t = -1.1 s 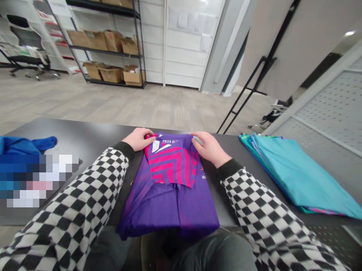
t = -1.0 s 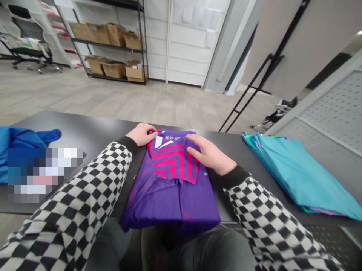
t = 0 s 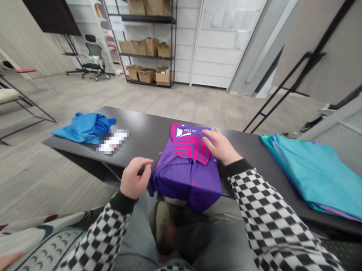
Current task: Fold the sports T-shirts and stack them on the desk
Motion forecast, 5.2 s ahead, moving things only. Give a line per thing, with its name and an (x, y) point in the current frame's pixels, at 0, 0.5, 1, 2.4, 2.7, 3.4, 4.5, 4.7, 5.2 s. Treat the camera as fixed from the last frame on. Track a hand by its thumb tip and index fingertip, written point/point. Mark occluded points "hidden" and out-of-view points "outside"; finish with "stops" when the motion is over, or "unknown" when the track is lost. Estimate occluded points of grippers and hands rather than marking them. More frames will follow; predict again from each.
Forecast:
purple and pink sports T-shirt: (188, 164) (187, 169) (190, 171) (193, 170) (193, 170) (193, 168) (191, 176) (189, 190) (188, 202)
left hand: (150, 162)/(153, 161) (157, 181)/(153, 187) (166, 151)/(170, 151) (180, 136)/(183, 132) (183, 138)/(184, 131) (184, 138)/(184, 129) (178, 215)/(175, 205) (170, 246)/(174, 223) (158, 253)/(154, 213)
right hand: (205, 139)/(200, 132) (166, 199)/(167, 190) (165, 176)/(170, 185) (187, 189)/(183, 191) (180, 197)/(180, 199) (207, 210)/(212, 203) (193, 225)/(194, 218) (198, 241)/(197, 231) outside/(215, 238)

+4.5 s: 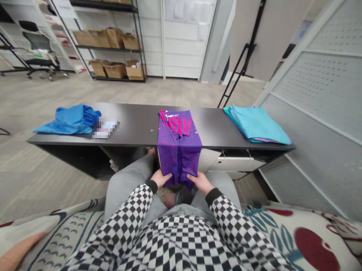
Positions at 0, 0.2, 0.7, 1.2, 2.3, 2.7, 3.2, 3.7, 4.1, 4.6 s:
purple and pink sports T-shirt: (179, 146) (180, 154) (180, 159) (180, 160) (177, 126) (178, 130) (184, 129) stops
left hand: (175, 174)/(171, 170) (173, 190)/(173, 180) (166, 188)/(156, 175) (160, 198)/(161, 189) (169, 144)/(171, 142) (164, 148)/(168, 146) (157, 123)/(158, 121) (168, 103)/(166, 101) (170, 122)/(173, 120) (165, 147)/(173, 145)
right hand: (187, 176)/(187, 174) (191, 181)/(190, 178) (197, 194)/(202, 176) (203, 202)/(200, 191) (188, 145)/(186, 137) (196, 149)/(191, 146) (211, 123)/(208, 126) (197, 100)/(199, 102) (209, 114)/(207, 111) (202, 150)/(194, 146)

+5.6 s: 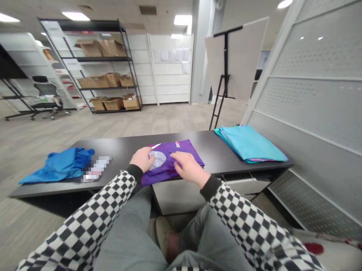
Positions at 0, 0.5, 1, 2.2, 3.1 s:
purple and pink sports T-shirt: (170, 160) (181, 164) (170, 160) (244, 115) (247, 142)
left hand: (153, 155)/(154, 150) (169, 177)/(175, 175) (172, 195)/(174, 173) (235, 84)/(230, 87) (250, 163)/(250, 158)
right hand: (176, 163)/(169, 156) (198, 169)/(199, 163) (197, 181)/(187, 169) (282, 77)/(280, 81) (285, 159)/(274, 155)

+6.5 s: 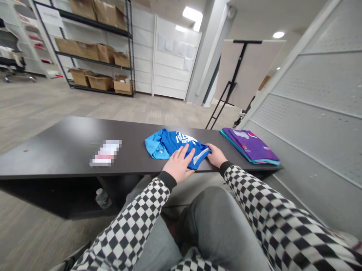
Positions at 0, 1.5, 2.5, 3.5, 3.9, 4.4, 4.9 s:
blue sports T-shirt: (176, 147) (182, 146) (228, 124) (185, 163) (181, 160) (185, 158) (185, 158)
left hand: (192, 171)/(195, 152) (175, 152)/(175, 152) (187, 63)/(180, 66) (162, 131)/(159, 134) (165, 129)/(161, 129) (184, 136)/(177, 129) (180, 134)/(173, 127)
right hand: (207, 153)/(203, 146) (210, 150)/(207, 150) (285, 106)/(273, 110) (199, 134)/(202, 137) (196, 130)/(200, 132) (189, 135)/(189, 129) (198, 132)/(196, 128)

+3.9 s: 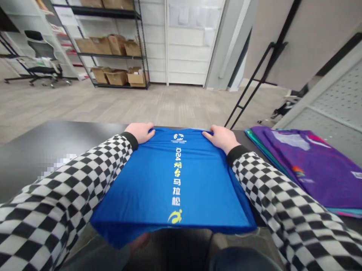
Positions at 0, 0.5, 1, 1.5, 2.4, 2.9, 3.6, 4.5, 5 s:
left hand: (155, 132)/(152, 131) (180, 144)/(173, 131) (174, 140)/(167, 128) (156, 137)/(152, 130) (110, 143)/(114, 134) (110, 134)/(106, 137) (113, 138)/(112, 141) (101, 143)/(96, 147) (104, 147)/(103, 139)
right hand: (203, 133)/(210, 135) (187, 143)/(190, 131) (202, 138)/(202, 129) (207, 147)/(207, 136) stops

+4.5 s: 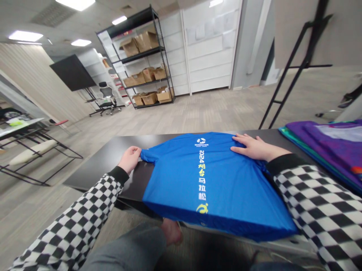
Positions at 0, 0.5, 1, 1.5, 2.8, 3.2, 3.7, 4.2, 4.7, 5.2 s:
blue sports T-shirt: (205, 178) (204, 179) (204, 178) (204, 178) (201, 177) (199, 175) (204, 177) (205, 170) (203, 176) (206, 177)
left hand: (143, 148)/(141, 152) (145, 151)/(145, 146) (146, 154)/(145, 150) (149, 165)/(147, 159) (188, 147)/(185, 139) (189, 144)/(186, 138) (237, 149)/(231, 137) (274, 193)/(274, 175) (187, 143)/(186, 138) (189, 145)/(186, 138)

